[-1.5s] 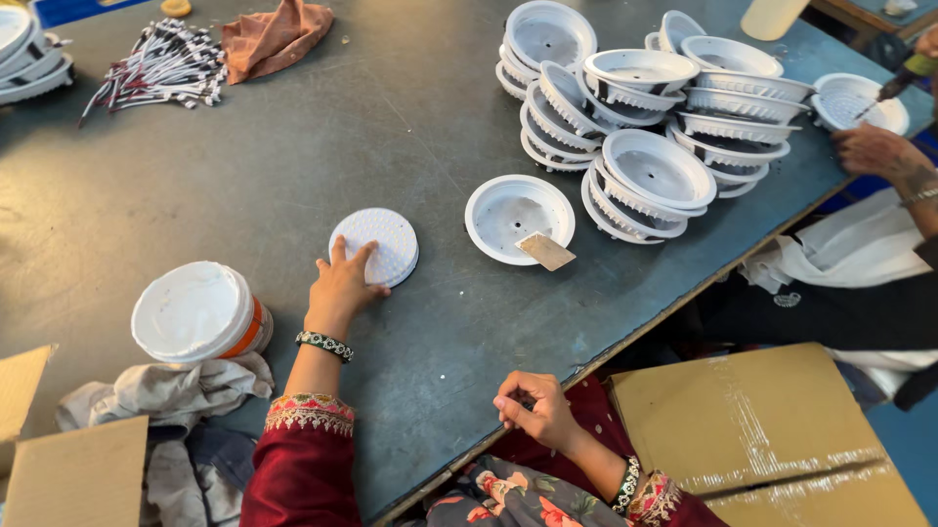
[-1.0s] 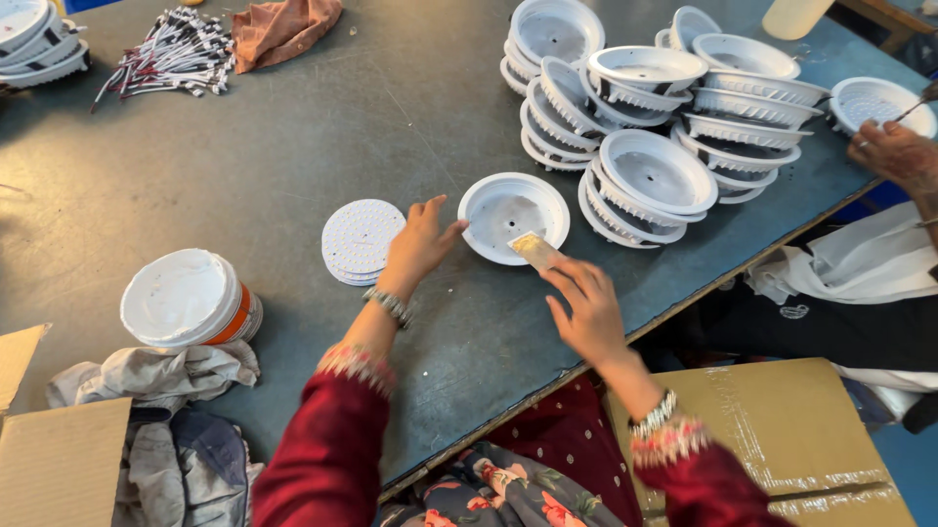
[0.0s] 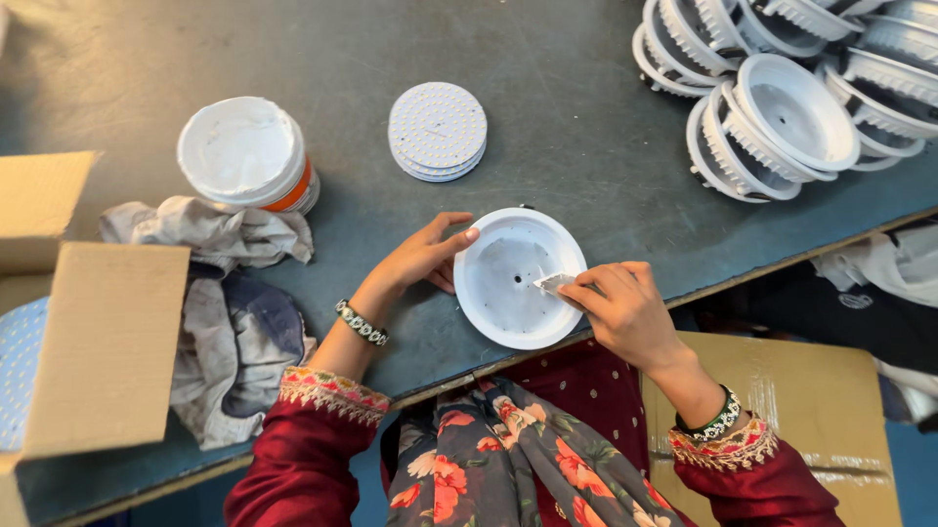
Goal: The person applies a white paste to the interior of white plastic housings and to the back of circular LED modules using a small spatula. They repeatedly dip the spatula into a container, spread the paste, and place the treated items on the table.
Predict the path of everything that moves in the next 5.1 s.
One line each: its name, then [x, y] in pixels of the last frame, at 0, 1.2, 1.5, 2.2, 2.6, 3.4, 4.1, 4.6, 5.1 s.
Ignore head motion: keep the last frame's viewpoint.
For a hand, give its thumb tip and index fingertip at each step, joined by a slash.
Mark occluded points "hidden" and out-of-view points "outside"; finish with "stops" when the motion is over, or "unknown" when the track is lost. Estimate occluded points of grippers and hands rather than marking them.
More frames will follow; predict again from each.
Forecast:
white round plastic housing: [519, 278] [509, 268] [512, 264] [511, 262] [507, 258] [513, 256] [510, 264] stops
small flat metal spatula: [555, 284] [513, 238] [508, 247] [539, 180] [285, 105] [263, 123] [248, 135] [259, 122] [268, 96]
left hand: [470, 233]/[466, 224] [479, 232]/[485, 221] [471, 227]/[479, 211] [484, 219]/[484, 204] [476, 216]/[483, 205] [487, 220]/[489, 200] [485, 227]/[485, 206] [485, 226]/[485, 212] [485, 228]/[487, 202]
right hand: [577, 299]/[564, 289] [534, 254]/[516, 238] [515, 280]/[499, 260] [557, 199]/[538, 186] [316, 104]/[266, 113] [251, 163]/[247, 173] [245, 106]/[226, 116] [277, 100]/[258, 97] [287, 78]/[271, 72]

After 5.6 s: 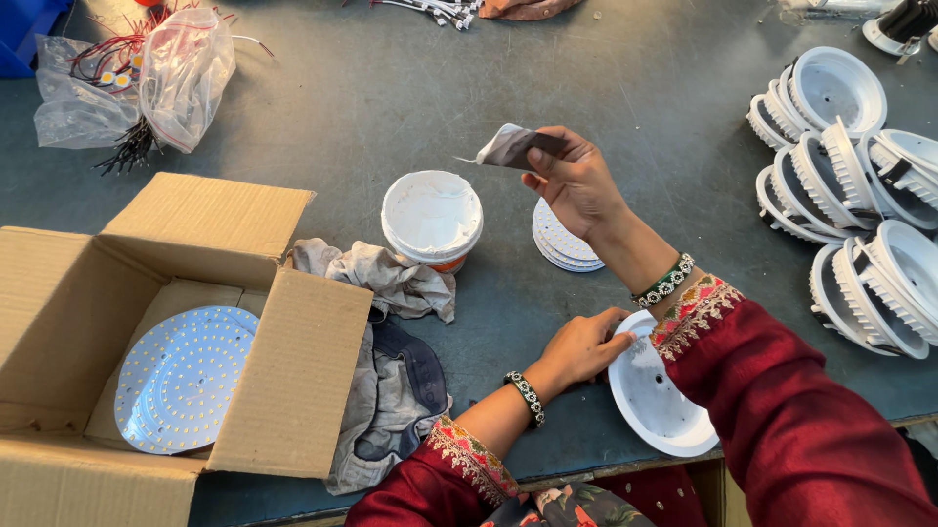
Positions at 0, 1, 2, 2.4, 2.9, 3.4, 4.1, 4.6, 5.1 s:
white round plastic housing: [664, 385] [629, 371] [629, 373] [628, 368] [633, 366] [635, 367] [635, 365] [633, 371] [639, 374]
small flat metal spatula: [516, 148] [731, 302] [635, 338] [638, 351] [636, 338] [625, 347] [627, 349] [622, 388] [684, 386]
left hand: [633, 336]/[633, 320] [597, 326]/[603, 315] [601, 327]/[605, 314] [599, 323]/[604, 314] [606, 321]/[608, 311] [605, 319]/[611, 311] [601, 317]/[608, 311] [594, 321]/[600, 312] [600, 320]/[596, 307]
right hand: [536, 151]/[538, 139] [751, 317]/[761, 301] [666, 357]/[645, 340] [675, 376]/[652, 356] [665, 355]/[647, 340] [656, 371]/[637, 352] [653, 367]/[637, 351] [662, 411]/[637, 392] [683, 392]/[686, 379]

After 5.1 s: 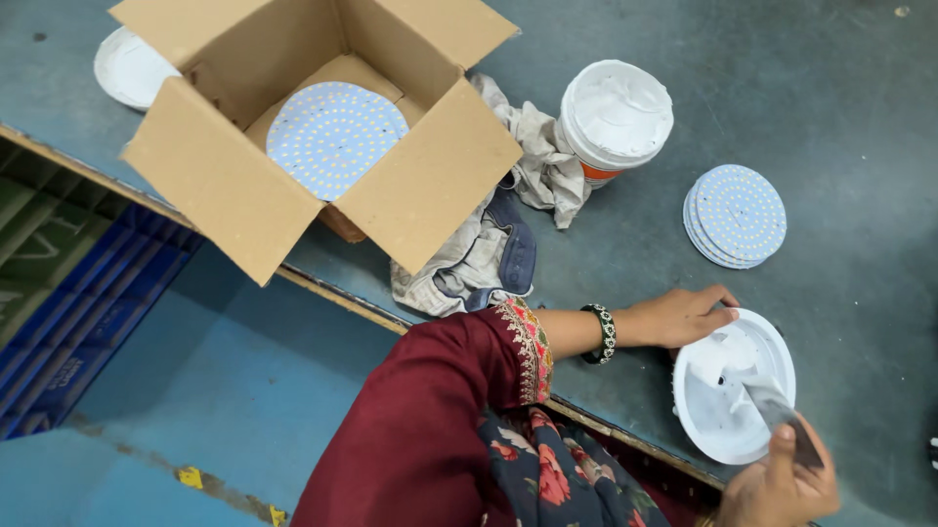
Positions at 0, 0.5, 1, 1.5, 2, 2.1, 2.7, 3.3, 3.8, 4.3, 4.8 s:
small flat metal spatula: [780, 420] [770, 426] [753, 420] [757, 427] [756, 419] [756, 418] [759, 426] [752, 426] [759, 423] [750, 414] [747, 412]
stack of larger round LED modules: [336, 139] [336, 139] [315, 105] [330, 105] [319, 115] [318, 115] [340, 101] [337, 67] [691, 157] [779, 203] [747, 210]
left hand: [736, 313]/[734, 303] [470, 111]/[510, 91] [385, 92]/[351, 62] [370, 102]/[337, 106] [361, 123]/[349, 89] [364, 121]/[348, 84] [423, 117]/[408, 90] outside [638, 105]/[640, 81] [781, 168]/[728, 144] [740, 187]/[702, 162]
right hand: [775, 424]/[786, 416] [771, 434]/[781, 426] [760, 437]/[766, 423] [764, 448]/[766, 433] [764, 440]/[767, 425] [762, 441]/[767, 427] [764, 444]/[768, 431] [755, 439]/[763, 428] [765, 442]/[769, 428] [756, 431]/[767, 423] [756, 430]/[766, 419]

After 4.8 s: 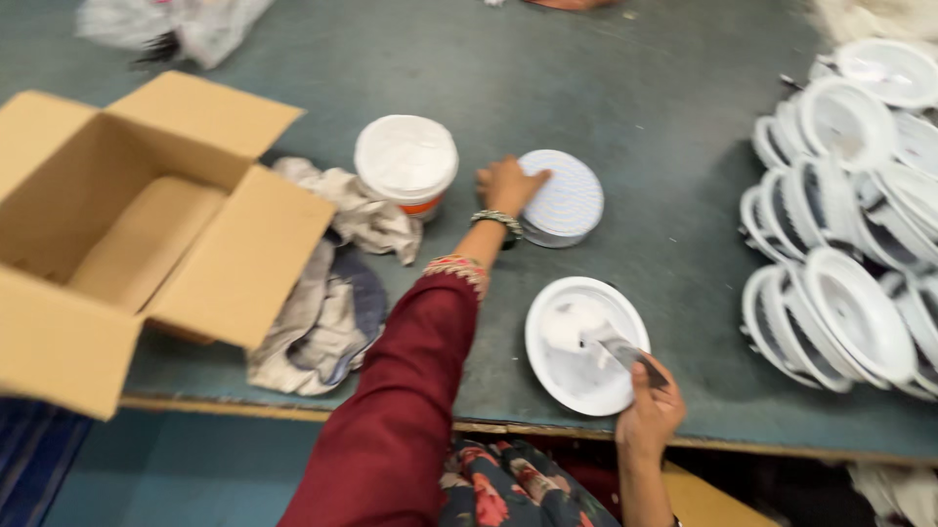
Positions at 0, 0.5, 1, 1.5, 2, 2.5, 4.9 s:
small flat metal spatula: [627, 356] [641, 358] [638, 347] [641, 355] [640, 360] [645, 370] [657, 390]
stack of larger round LED modules: [557, 193] [569, 204] [561, 190] [579, 192] [601, 208] [611, 229] hidden
left hand: [547, 178]/[515, 169] [576, 206]/[547, 171] [562, 187]/[533, 170] [586, 191]/[554, 146] [605, 221]/[617, 161] [602, 254]/[646, 184] unknown
right hand: [638, 368]/[644, 356] [650, 370]/[655, 358] [648, 361]/[649, 348] [644, 360]/[650, 348] [643, 364]/[647, 353] [651, 378]/[646, 365] [657, 398]/[656, 386]

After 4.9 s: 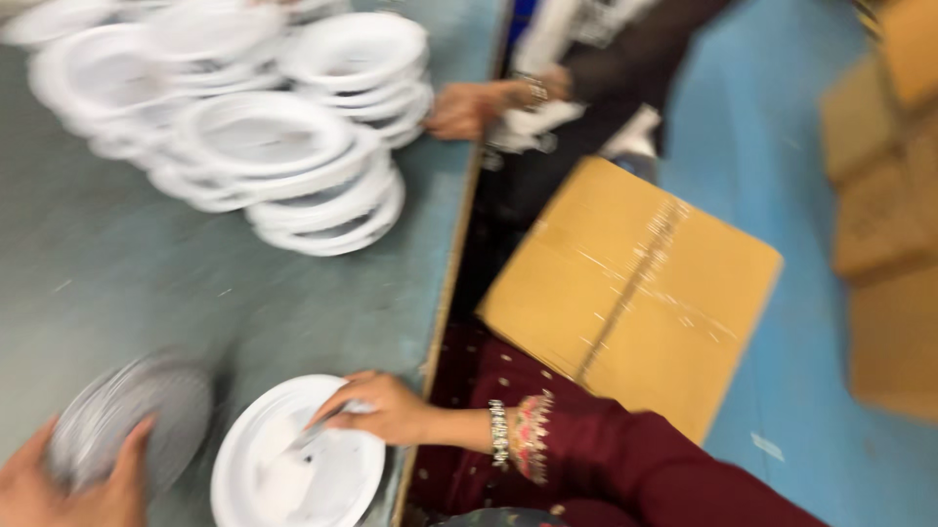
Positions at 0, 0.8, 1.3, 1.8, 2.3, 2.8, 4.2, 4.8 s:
small flat metal spatula: [318, 426] [308, 435] [325, 423] [330, 418] [331, 415] [325, 421] [300, 445] [316, 435]
stack of larger round LED modules: hidden [63, 469] [28, 502] [37, 496] [46, 496] [117, 471] [89, 476] [89, 476]
right hand: [325, 430]/[315, 425] [324, 433]/[311, 423] [339, 424]/[330, 407] [338, 420]/[330, 400] [337, 415]/[331, 398] [332, 421]/[325, 403] [320, 435]/[308, 432] [336, 428]/[326, 412]

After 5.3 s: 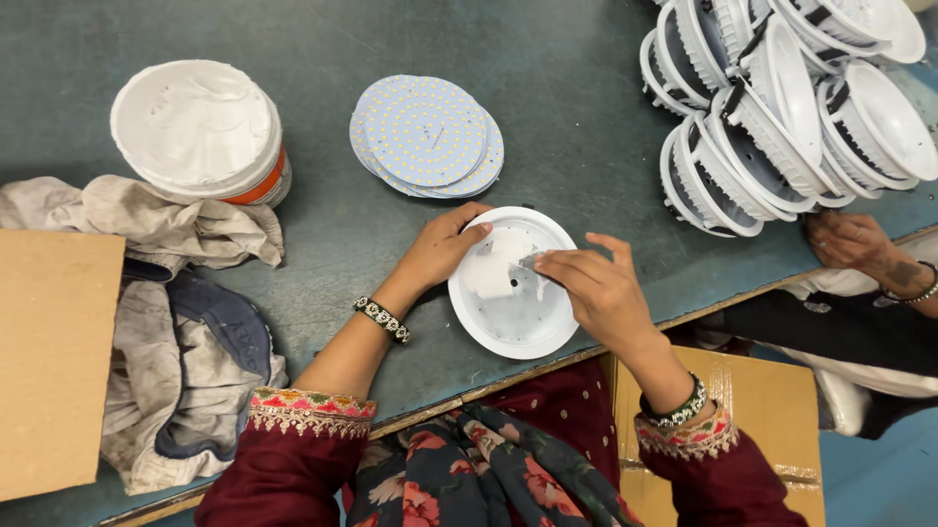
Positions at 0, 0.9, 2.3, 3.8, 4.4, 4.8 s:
white round plastic housing: [514, 283] [517, 245] [540, 280] [536, 271] [537, 263] [537, 258]
small flat metal spatula: [536, 262] [547, 257] [566, 303] [547, 243] [573, 267] [552, 283]
left hand: [489, 227]/[497, 218] [468, 215]/[464, 202] [500, 231]/[498, 217] [503, 225]/[514, 211] [495, 224]/[506, 210] [491, 221]/[499, 205]
right hand: [565, 273]/[540, 265] [596, 275]/[576, 262] [595, 329]/[568, 311] [572, 266]/[547, 252] [600, 290]/[576, 269] [572, 307]/[552, 286]

